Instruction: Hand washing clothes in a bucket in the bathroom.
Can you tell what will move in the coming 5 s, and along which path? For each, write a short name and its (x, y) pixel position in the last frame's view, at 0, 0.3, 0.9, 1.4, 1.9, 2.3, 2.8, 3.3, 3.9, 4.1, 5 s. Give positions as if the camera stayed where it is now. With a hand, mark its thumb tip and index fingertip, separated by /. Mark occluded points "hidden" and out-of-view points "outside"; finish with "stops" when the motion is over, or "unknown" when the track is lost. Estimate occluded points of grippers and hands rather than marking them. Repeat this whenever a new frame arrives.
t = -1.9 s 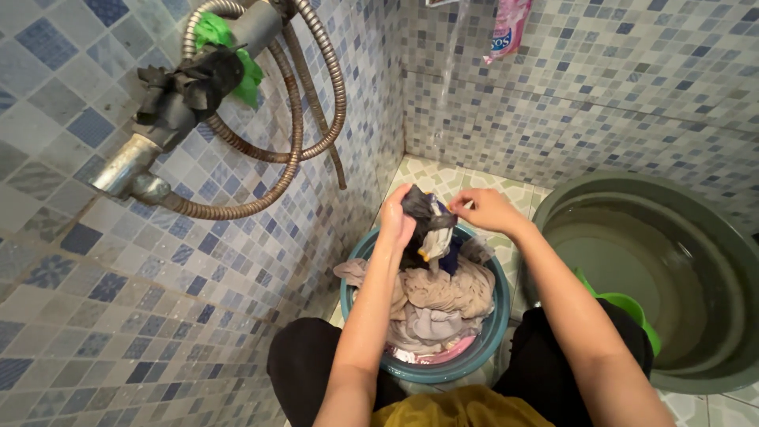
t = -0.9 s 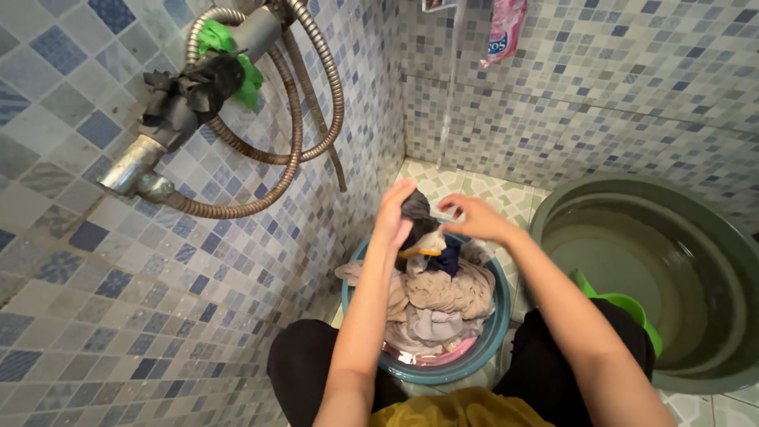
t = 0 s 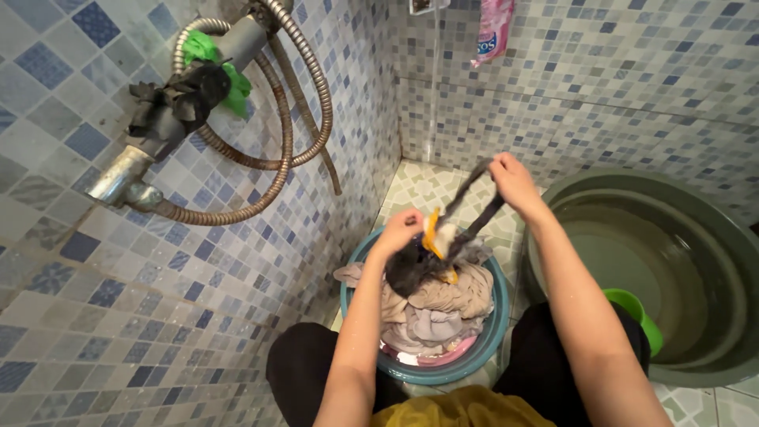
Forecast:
navy shirt with white sleeves and yellow trim: (438, 238) (419, 224) (425, 212) (444, 220) (424, 238) (431, 226) (444, 229) (440, 223) (434, 243) (430, 231) (436, 242)
dark gray garment: (429, 251) (455, 280) stops
left hand: (427, 231)/(422, 228) (400, 199)/(406, 193) (353, 176)/(368, 180) (418, 213)/(417, 210) (422, 199)/(413, 208) (393, 198)/(379, 199) (379, 209)/(382, 210) (337, 190)/(366, 153) (389, 221)/(390, 215) (383, 204)/(398, 197) (394, 194)/(409, 200)
right hand: (493, 163)/(491, 167) (466, 248)/(474, 239) (453, 206)/(452, 200) (464, 186)/(457, 166) (431, 240)/(430, 235) (496, 176)/(498, 177) (502, 190)/(491, 186) (501, 143)/(497, 113) (470, 213)/(470, 197) (465, 187)/(472, 188) (431, 184)/(442, 185)

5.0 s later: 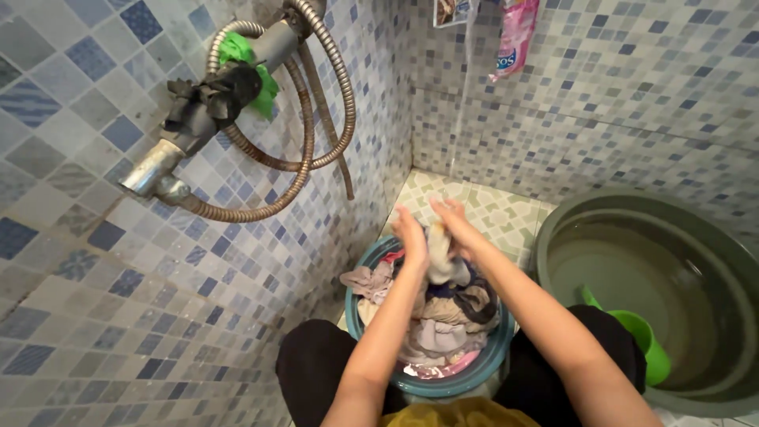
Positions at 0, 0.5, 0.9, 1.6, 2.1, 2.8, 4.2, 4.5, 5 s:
navy shirt with white sleeves and yellow trim: (441, 256) (425, 246) (430, 255) (445, 260) (430, 261) (428, 256) (452, 271) (447, 253) (466, 227)
left hand: (401, 206)/(416, 212) (414, 231)/(450, 246) (425, 234)/(431, 239) (413, 224)/(442, 231) (411, 220)/(423, 229) (413, 225)/(429, 235) (452, 254)/(443, 222) (425, 233)/(415, 230) (418, 229)/(406, 228)
right hand: (439, 198)/(449, 199) (410, 243)/(413, 243) (434, 220)/(442, 228) (421, 240)/(432, 233) (430, 229)/(433, 234) (399, 278)/(411, 277) (465, 207)/(452, 203) (482, 191)/(473, 181) (518, 126)/(510, 112)

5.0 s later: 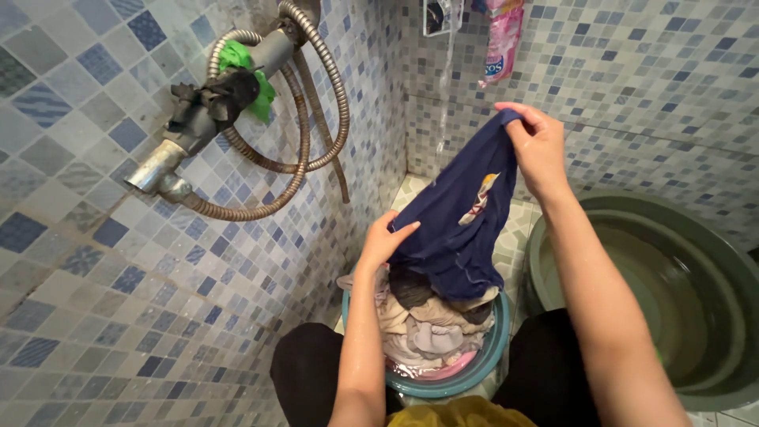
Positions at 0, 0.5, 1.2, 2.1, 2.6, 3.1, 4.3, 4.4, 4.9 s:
navy shirt with white sleeves and yellow trim: (460, 219) (444, 223) (447, 214) (445, 222) (431, 236) (432, 232) (448, 246) (450, 250) (461, 184)
left hand: (414, 223)/(403, 223) (405, 153)/(411, 167) (342, 151)/(324, 147) (427, 169)/(423, 166) (384, 158)/(388, 157) (349, 162)/(351, 159) (443, 220)/(452, 228) (458, 217)/(460, 224) (457, 218)/(436, 190)
right hand: (506, 120)/(498, 107) (487, 209)/(495, 174) (539, 194)/(534, 185) (440, 224)/(434, 222) (477, 276)/(481, 274) (499, 247)/(501, 248) (440, 261)/(447, 206) (448, 238)/(442, 196) (474, 122)/(478, 110)

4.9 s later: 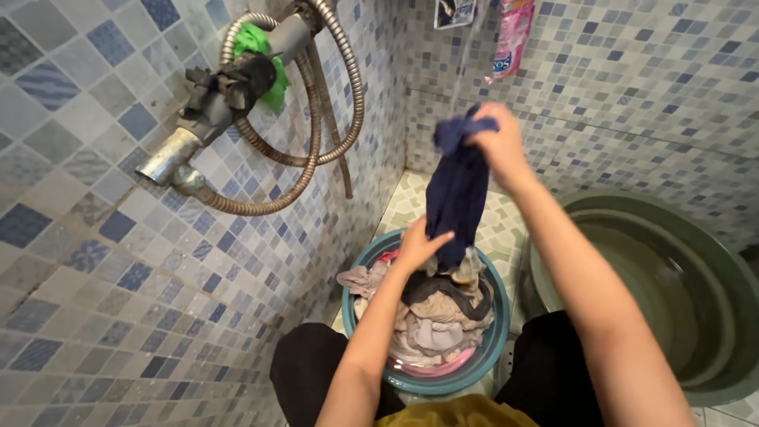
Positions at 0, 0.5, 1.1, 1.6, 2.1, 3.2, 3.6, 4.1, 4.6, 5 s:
navy shirt with white sleeves and yellow trim: (455, 199) (442, 221) (429, 249) (432, 247) (419, 260) (433, 294) (452, 298) (447, 296) (449, 285) (447, 286)
left hand: (451, 232)/(430, 203) (423, 213)/(445, 229) (425, 222)/(431, 224) (426, 225)/(422, 236) (416, 227)/(422, 239) (420, 224)/(431, 233) (459, 263)/(450, 255) (402, 205)/(418, 212) (413, 202)/(420, 209) (391, 198)/(414, 202)
right hand: (470, 138)/(474, 125) (444, 170)/(443, 172) (424, 225)/(428, 230) (428, 213)/(421, 234) (413, 258)/(416, 244) (423, 247)/(425, 249) (426, 231)/(436, 221) (397, 261)/(408, 247) (439, 199)/(442, 210) (408, 227)/(406, 206)

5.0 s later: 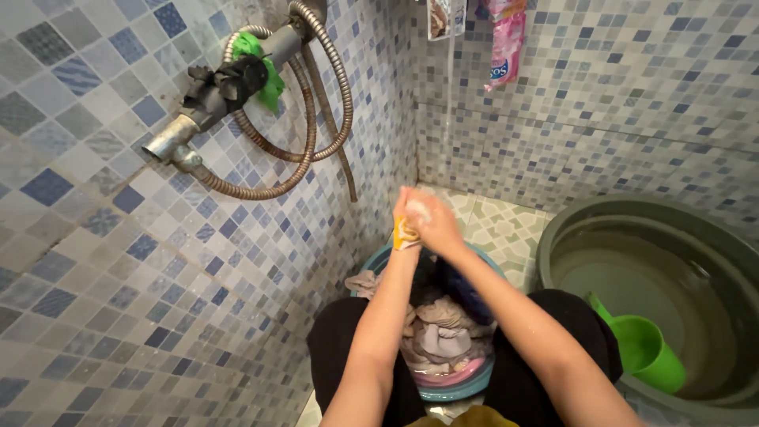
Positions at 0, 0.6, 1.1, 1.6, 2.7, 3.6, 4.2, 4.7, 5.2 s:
navy shirt with white sleeves and yellow trim: (451, 270) (452, 263) (451, 267) (463, 263) (459, 259) (460, 291) (462, 264) (457, 265) (457, 258)
left hand: (399, 188)/(419, 192) (424, 181)/(434, 185) (405, 190)/(429, 192) (430, 189)/(447, 199) (436, 186)/(448, 193) (411, 189)/(424, 202) (450, 208)/(458, 209) (433, 199)/(438, 200) (434, 202)/(438, 202)
right hand: (413, 213)/(412, 194) (440, 203)/(442, 182) (423, 216)/(418, 203) (456, 193)/(457, 195) (448, 189)/(445, 195) (413, 222)/(421, 219) (455, 179)/(461, 194) (437, 210)/(444, 204) (472, 184)/(465, 184)

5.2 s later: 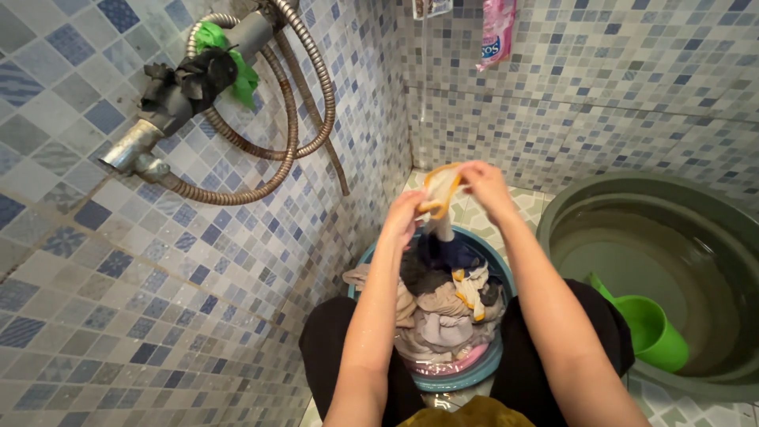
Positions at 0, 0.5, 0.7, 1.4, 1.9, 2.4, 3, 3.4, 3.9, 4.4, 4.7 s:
navy shirt with white sleeves and yellow trim: (452, 247) (443, 243) (446, 270) (454, 250) (443, 242) (441, 242) (441, 244) (447, 235) (459, 217) (423, 241) (425, 242)
left hand: (425, 190)/(430, 190) (397, 175)/(418, 173) (401, 178)/(416, 197) (416, 176)/(428, 180) (364, 165)/(376, 168) (377, 173)/(383, 180) (424, 211)/(425, 204) (435, 209)/(437, 227) (454, 222)/(455, 230) (393, 182)/(398, 180) (412, 184)/(414, 181)
right hand: (463, 169)/(456, 170) (446, 171)/(443, 174) (400, 225)/(406, 227) (439, 171)/(435, 193) (441, 230)/(445, 219) (443, 231)/(445, 231) (445, 201)/(435, 203) (443, 184)/(435, 189) (465, 166)/(456, 165) (458, 234)/(466, 229) (433, 243)/(434, 230)

